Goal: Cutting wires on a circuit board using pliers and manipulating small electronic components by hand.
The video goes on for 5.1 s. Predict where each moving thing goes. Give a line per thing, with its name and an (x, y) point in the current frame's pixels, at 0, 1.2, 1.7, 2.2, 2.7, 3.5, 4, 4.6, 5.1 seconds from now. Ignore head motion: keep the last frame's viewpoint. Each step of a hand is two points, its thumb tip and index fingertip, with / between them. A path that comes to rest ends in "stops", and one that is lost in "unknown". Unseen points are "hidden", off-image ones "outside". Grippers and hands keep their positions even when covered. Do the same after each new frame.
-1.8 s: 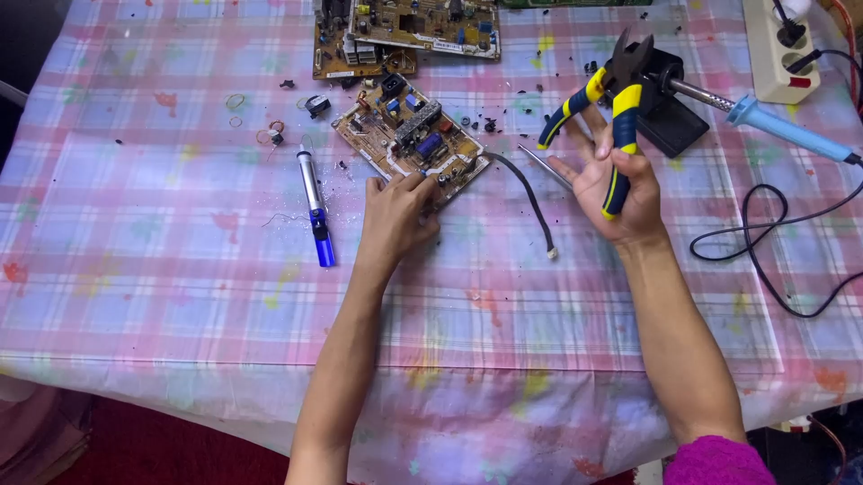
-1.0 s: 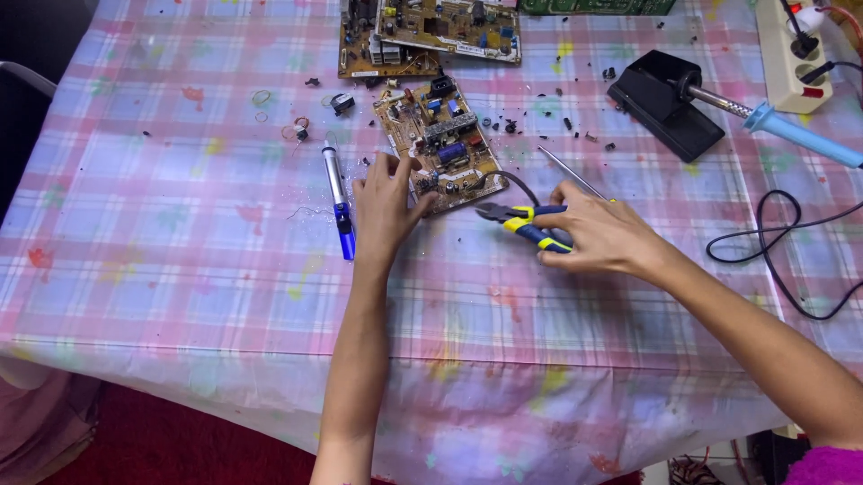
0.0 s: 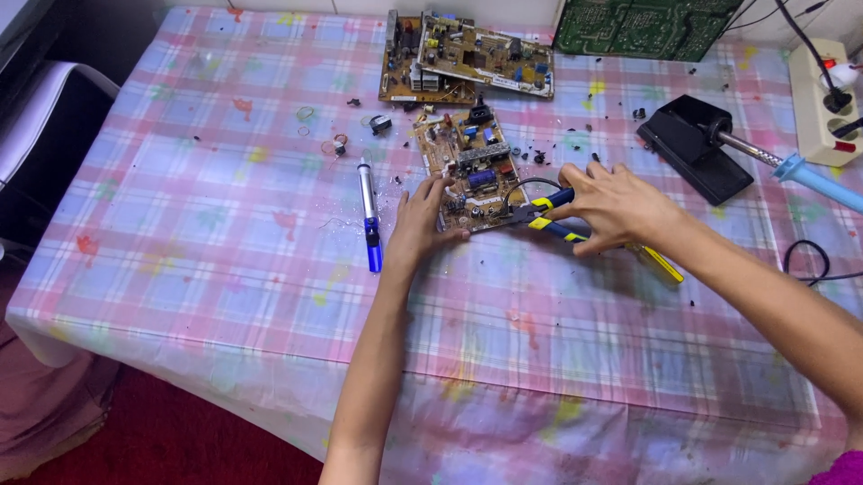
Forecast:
yellow and blue cutting pliers: (553, 216) (547, 225) (541, 236) (544, 227) (541, 227) (542, 233) (543, 219) stops
right hand: (579, 250)/(553, 221) (561, 246)/(542, 225) (551, 275)/(558, 245) (550, 265)/(573, 231) (552, 265)/(578, 226) (540, 265)/(557, 251) (556, 248)/(548, 231) (550, 245)/(548, 231) (550, 253)/(553, 229)

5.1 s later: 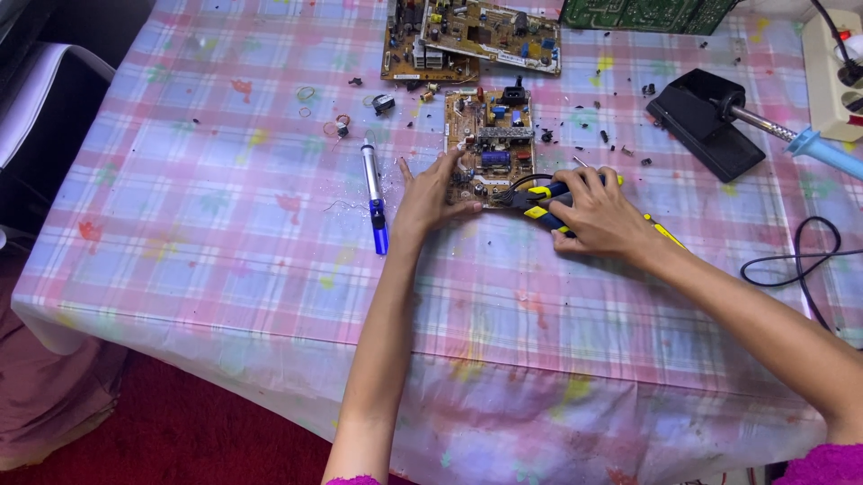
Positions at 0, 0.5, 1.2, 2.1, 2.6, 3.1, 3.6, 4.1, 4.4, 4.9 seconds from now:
yellow and blue cutting pliers: (545, 203) (544, 208) (547, 207) (546, 201) (545, 202) (549, 208) (549, 216) (549, 195) (546, 167) (551, 206)
right hand: (556, 234)/(560, 209) (540, 226)/(547, 187) (545, 232)/(548, 177) (546, 221)/(539, 174) (552, 224)/(547, 181) (537, 219)/(556, 216) (531, 216)/(539, 242) (553, 214)/(543, 175) (547, 170)/(528, 156) (538, 224)/(556, 197)

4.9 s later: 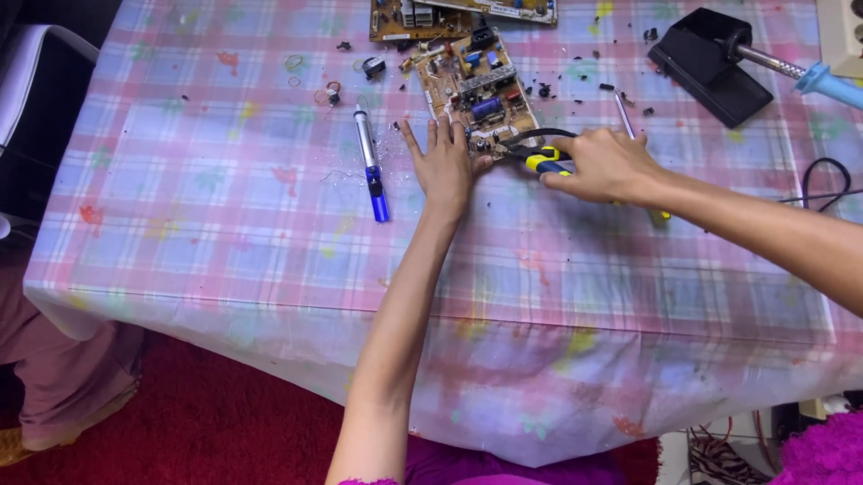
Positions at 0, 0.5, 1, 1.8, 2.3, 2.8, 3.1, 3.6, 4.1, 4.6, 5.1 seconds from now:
yellow and blue cutting pliers: (550, 162) (577, 139) (582, 132) (579, 133) (581, 122) (582, 122) (587, 119) (689, 83) (643, 117) (619, 132) (593, 108)
brown circuit board with purple capacitor: (476, 97) (471, 97) (471, 108) (466, 116) (466, 115) (465, 115) (465, 115) (464, 122) (456, 125) (456, 117) (467, 114)
dark ribbon cable with white connectors: (564, 133) (564, 133) (564, 133) (564, 133) (564, 133) (564, 133) (564, 133) (564, 133) (622, 65) outside (595, 16)
left hand: (492, 159)/(456, 124) (511, 145)/(467, 125) (523, 167)/(489, 145) (513, 162)/(491, 149) (520, 161)/(493, 146) (519, 162)/(494, 146) (519, 162)/(494, 145) (509, 116)/(499, 99) (545, 100)/(543, 98) (547, 59)/(543, 59) (528, 58)/(545, 60)
right hand: (537, 180)/(555, 152) (562, 153)/(575, 134) (568, 147)/(581, 132) (567, 129)/(572, 135) (572, 142)/(591, 133) (580, 143)/(589, 126) (584, 135)/(597, 130) (706, 99)/(688, 114) (648, 135)/(622, 128) (612, 154)/(597, 139) (587, 137)/(584, 114)

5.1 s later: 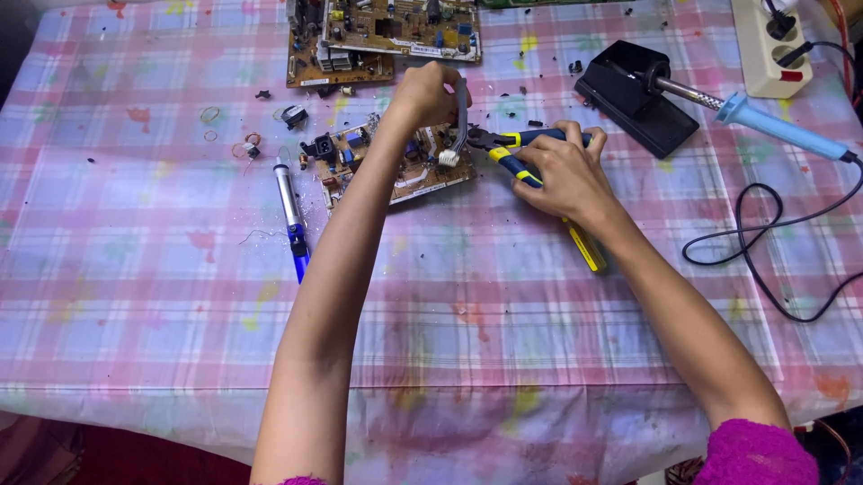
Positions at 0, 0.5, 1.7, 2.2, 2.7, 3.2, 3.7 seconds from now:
yellow and blue cutting pliers: (519, 152) (514, 151) (512, 155) (510, 157) (507, 165) stops
dark ribbon cable with white connectors: (461, 97) (438, 80) (449, 89) (452, 92) (431, 97) (429, 62) (380, 119)
left hand: (450, 102)/(467, 103) (448, 109)/(464, 105) (467, 114)/(476, 116) (474, 112)/(472, 118) (455, 116)/(446, 120) (432, 85)/(434, 97) (367, 145)/(364, 139)
right hand: (515, 182)/(512, 157) (516, 179)/(512, 156) (523, 164)/(529, 145) (489, 173)/(531, 142) (482, 176)/(525, 169) (493, 182)/(520, 158) (499, 183)/(521, 176)

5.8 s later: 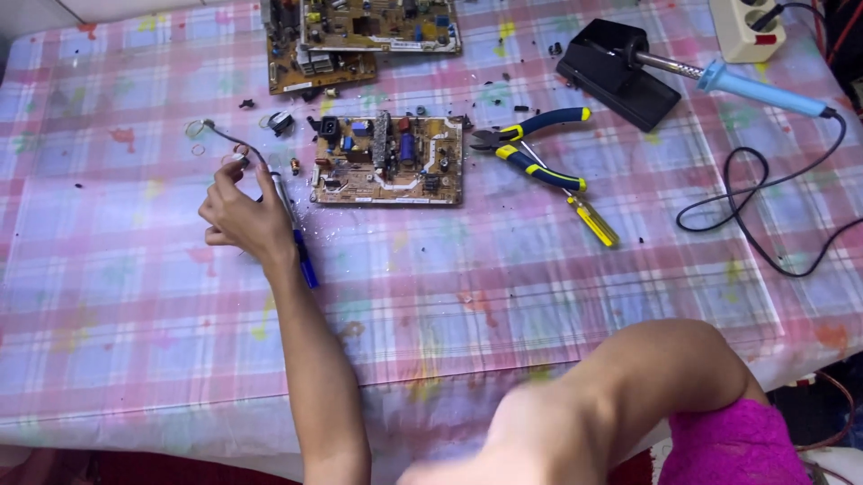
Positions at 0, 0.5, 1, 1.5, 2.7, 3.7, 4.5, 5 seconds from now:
brown circuit board with purple capacitor: (388, 159) (388, 159) (383, 144) (391, 103) (392, 173) stops
dark ribbon cable with white connectors: (254, 151) (248, 149) (250, 149) (247, 156) (267, 122) (409, 157) (422, 170) (435, 176)
left hand: (263, 169)/(241, 170) (289, 170)/(273, 164) (281, 163)/(265, 156) (274, 165)/(261, 158) (293, 153)/(282, 136) (413, 166)/(413, 154) (395, 160)/(407, 156) (411, 168)/(425, 168)
right hand: (736, 377)/(722, 394) (486, 169)/(480, 160) (447, 162)/(448, 172) (448, 86)/(448, 89) (448, 210)/(459, 205) (445, 188)/(439, 183) (457, 169)/(455, 166) (465, 155)/(461, 145)

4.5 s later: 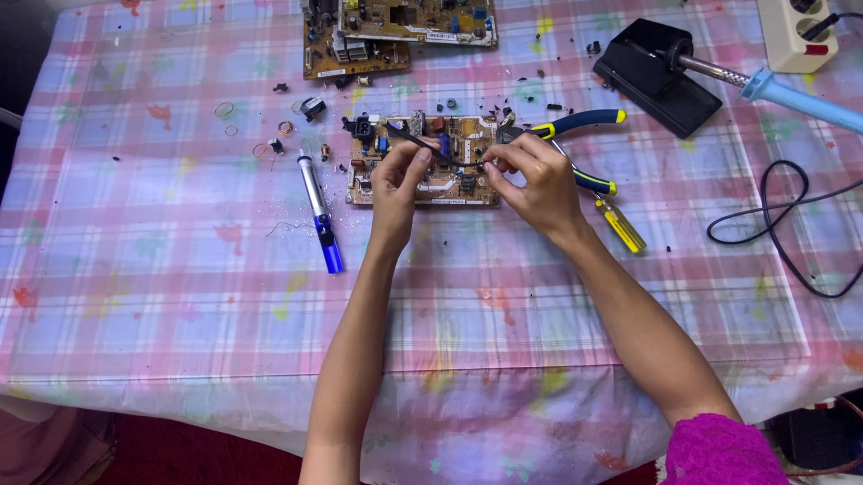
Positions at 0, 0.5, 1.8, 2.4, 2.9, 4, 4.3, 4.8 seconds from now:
yellow and blue cutting pliers: (558, 141) (558, 141) (558, 141) (558, 141) (555, 142) (635, 144) (632, 154) (632, 154)
dark ribbon cable with white connectors: (452, 162) (465, 168) (479, 190) (344, 118) (330, 101) (314, 109) (308, 111) (276, 129)
left hand: (427, 149)/(438, 146) (442, 159)/(456, 159) (469, 185)/(474, 186) (340, 141)/(338, 130) (316, 139)/(318, 129) (303, 138)/(300, 130) (305, 137)/(301, 131) (279, 143)/(274, 137)
right hand: (487, 163)/(485, 159) (496, 148)/(493, 139) (498, 147)/(495, 136) (527, 131)/(521, 119) (543, 162)/(546, 145) (611, 154)/(620, 148) (466, 194)/(473, 179) (485, 197)/(484, 190)

